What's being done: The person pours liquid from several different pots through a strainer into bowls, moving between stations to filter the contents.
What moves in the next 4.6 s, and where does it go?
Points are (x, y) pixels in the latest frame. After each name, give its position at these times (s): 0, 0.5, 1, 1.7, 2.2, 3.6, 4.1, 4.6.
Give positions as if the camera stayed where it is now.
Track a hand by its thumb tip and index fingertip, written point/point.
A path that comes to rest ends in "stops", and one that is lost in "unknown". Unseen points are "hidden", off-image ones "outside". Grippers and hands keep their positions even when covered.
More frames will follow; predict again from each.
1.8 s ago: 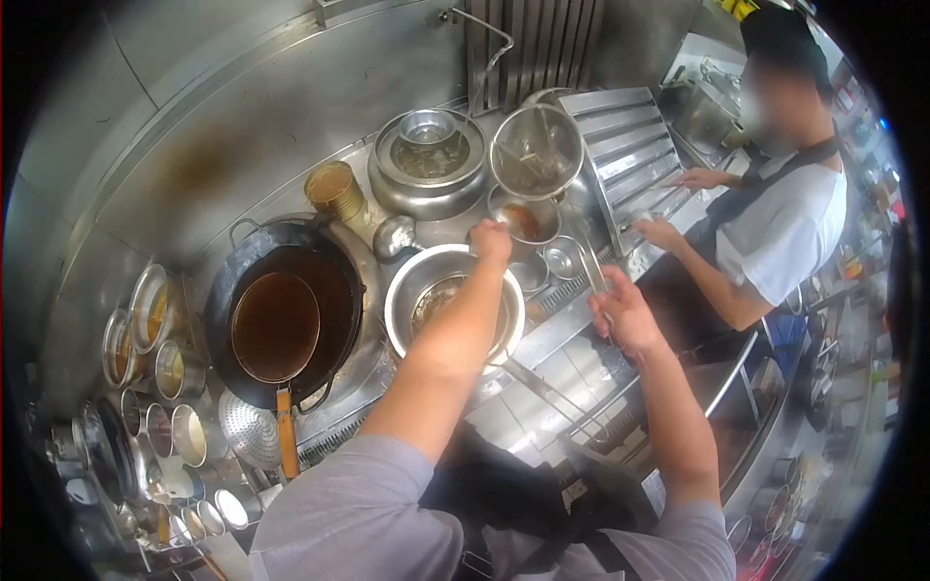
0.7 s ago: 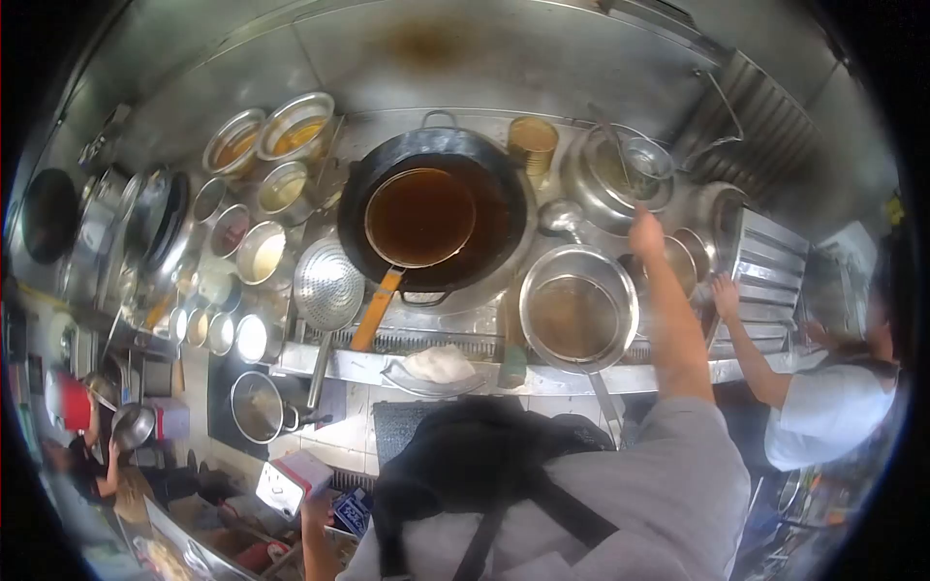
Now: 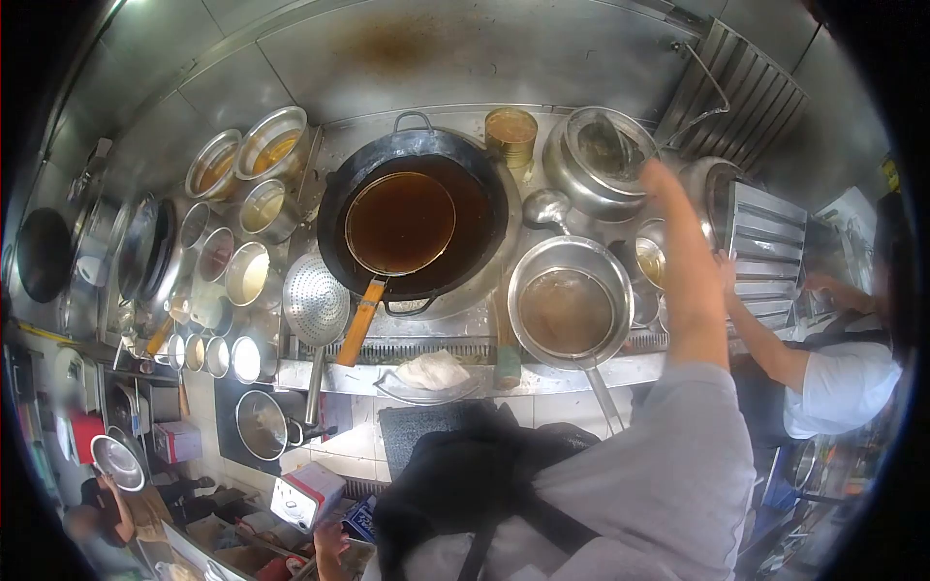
long-handled wire mesh strainer: (604, 142) (586, 96) (580, 78) outside outside (195, 556) outside (188, 569)
left hand: (345, 534)/(344, 529) (335, 512)/(337, 508) (341, 523)/(344, 523) (296, 512)/(297, 509) (282, 512)/(283, 512) outside outside outside
right hand: (643, 177)/(642, 178) (649, 161)/(643, 150) (617, 181)/(616, 158) (578, 40)/outside (528, 67)/(537, 57) (244, 526)/(254, 525) outside (226, 547)/(234, 547)

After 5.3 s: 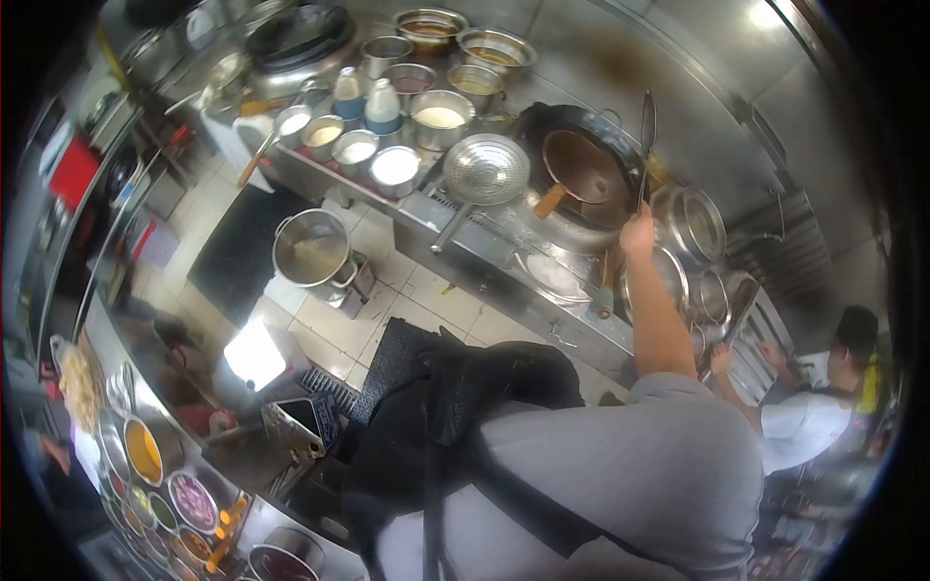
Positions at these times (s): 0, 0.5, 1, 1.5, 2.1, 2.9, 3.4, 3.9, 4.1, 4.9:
long-handled wire mesh strainer: (648, 128) (669, 284) (654, 284) (668, 280) (742, 289) (685, 273) hidden hidden hidden hidden
left hand: (272, 497)/(265, 490) (298, 422)/(290, 419) (289, 429)/(282, 428) (295, 367)/(283, 357) (330, 360)/(322, 352) (418, 313)/(414, 303) (364, 439)/(355, 429) outside outside outside
right hand: (635, 213)/(642, 200) (648, 353)/(647, 350) (634, 324)/(640, 326) (672, 342)/(685, 321) (721, 374)/(714, 378) (712, 352)/(712, 352) (652, 278)/(640, 268) outside outside outside

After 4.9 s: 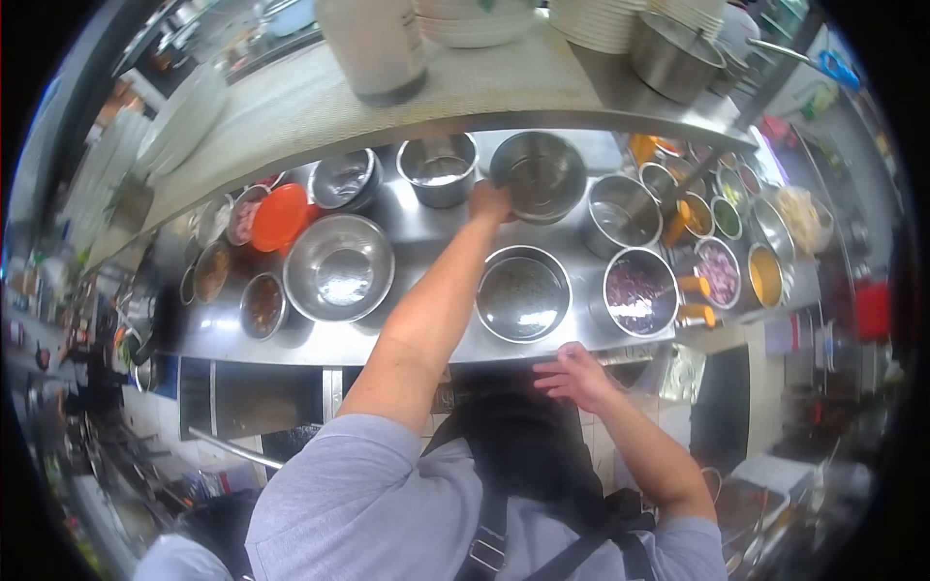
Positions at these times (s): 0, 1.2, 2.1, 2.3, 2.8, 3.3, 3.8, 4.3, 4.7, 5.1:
wide empty steel pot: (536, 177) (438, 349) (481, 299) stops
steel pot of dark liquid: (522, 293) (515, 231) (488, 200) stops
shiny steel pot: (622, 214) (622, 214) (622, 214) (622, 214) (616, 192) (555, 154) (575, 345) (605, 290) stops
steel pot of dark red sauce: (639, 292) (639, 292) (639, 292) (639, 292) (636, 291) (621, 256) (593, 199) stops
left hand: (505, 182)/(504, 188) (399, 366)/(395, 376) (438, 315)/(434, 312) (515, 262)/(509, 245) (605, 199)/(602, 204) (537, 159)/(534, 156) (539, 359)/(536, 352) (563, 325)/(564, 313) (412, 164)/(411, 175) (396, 189)/(401, 187)
right hand: (563, 349)/(562, 349) (540, 250)/(542, 249) (566, 241)/(555, 232) (694, 282)/(686, 272) (671, 320)/(673, 317) (655, 281)/(660, 280) (619, 221)/(624, 220) (675, 295)/(673, 280) (668, 388)/(666, 378) (707, 459)/(707, 451)

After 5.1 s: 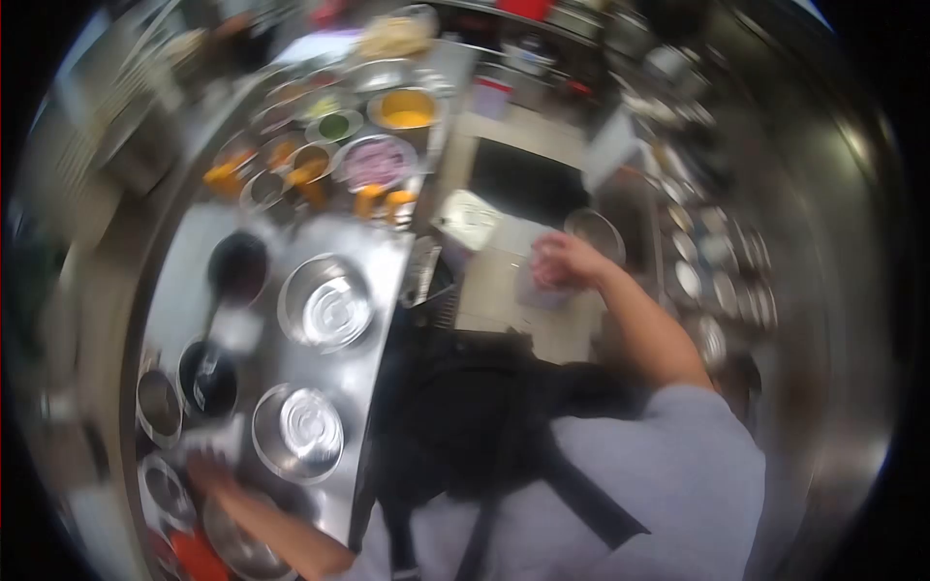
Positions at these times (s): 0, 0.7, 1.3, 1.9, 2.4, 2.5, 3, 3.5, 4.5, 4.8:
steel pot with orange-red oil: hidden hidden (726, 255) (722, 259) (726, 254) (730, 252) (759, 271) (721, 295) (409, 213) (366, 217)
left hand: (188, 456)/(188, 446) (270, 323)/(258, 328) (528, 286)/(522, 289) (515, 270)/(509, 272) (501, 283)/(496, 285) (503, 288)/(499, 290) (524, 303)/(520, 306) (506, 366)/(498, 362) (474, 503)/(474, 502) (478, 509)/(479, 507)
right hand: (544, 248)/(536, 244) (708, 227)/(706, 225) (746, 256)/(749, 260) (736, 262)/(738, 264) (741, 261)/(742, 265) (745, 260)/(744, 265) (773, 279)/(773, 285) (739, 298)/(742, 302) (436, 168)/(439, 157) (381, 166)/(383, 153)

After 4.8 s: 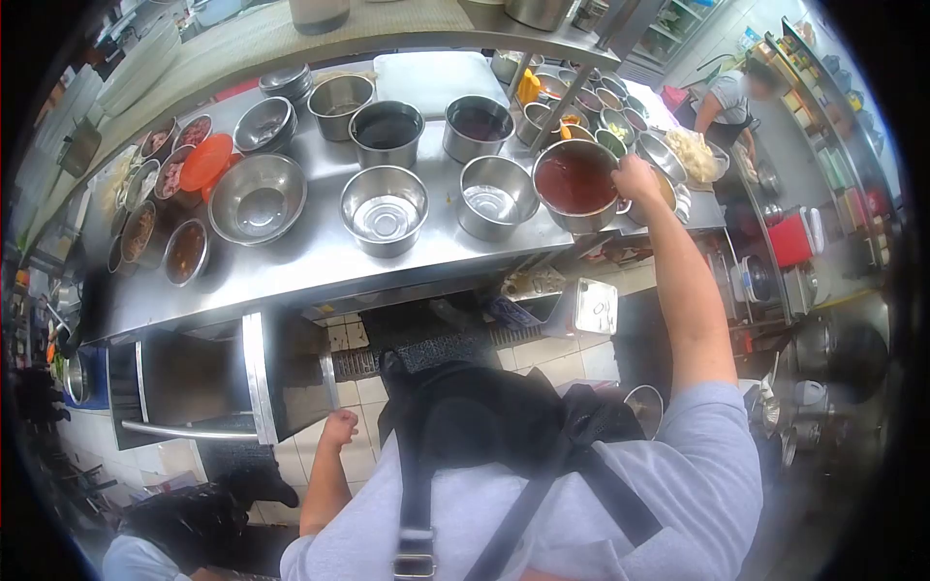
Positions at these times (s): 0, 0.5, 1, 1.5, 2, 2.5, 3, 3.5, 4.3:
steel pot with orange-red oil: (578, 183) (575, 182) (572, 187) (567, 182) (555, 171) (538, 160) (537, 161) (573, 165) (585, 198)
left hand: (354, 414)/(355, 415) (317, 394)/(318, 392) (314, 372)/(316, 373) (315, 369)/(316, 370) (317, 370)/(318, 372) (316, 374)/(317, 374) (316, 371)/(319, 370) (312, 367)/(317, 364) (360, 314)/(362, 316)
right hand: (618, 171)/(625, 170) (608, 162)/(616, 163) (602, 162)/(610, 162) (588, 152)/(599, 152) (570, 139)/(579, 137) (541, 126)/(547, 124) (539, 129)/(542, 127) (600, 144)/(611, 148) (620, 224)/(615, 222)

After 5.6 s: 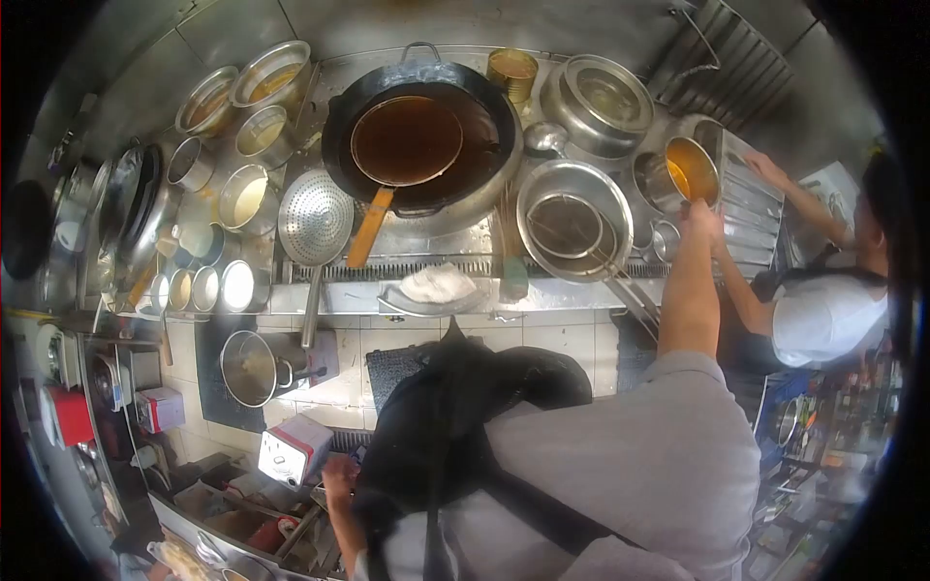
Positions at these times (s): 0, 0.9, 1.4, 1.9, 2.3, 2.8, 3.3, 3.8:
steel pot with orange-red oil: (680, 176) (652, 162) (636, 156) (636, 156) hidden hidden hidden hidden
steel pot of dark chili paste: (190, 163) (190, 163) (190, 163) (190, 163) (189, 165) (145, 180) (77, 337) (130, 498)
left hand: (351, 460)/(353, 456) (366, 515)/(368, 510) (303, 513)/(304, 510) (305, 527)/(312, 523) (275, 533)/(287, 526) (308, 528)/(312, 524) (356, 527)/(356, 525) (434, 528)/(431, 526)
right hand: (697, 192)/(691, 191) (623, 103)/(637, 112) (198, 132)/(202, 133) (192, 154)/(194, 153) (202, 148)/(206, 148) (147, 159)/(150, 153) (63, 315)/(62, 310) (103, 486)/(99, 480)

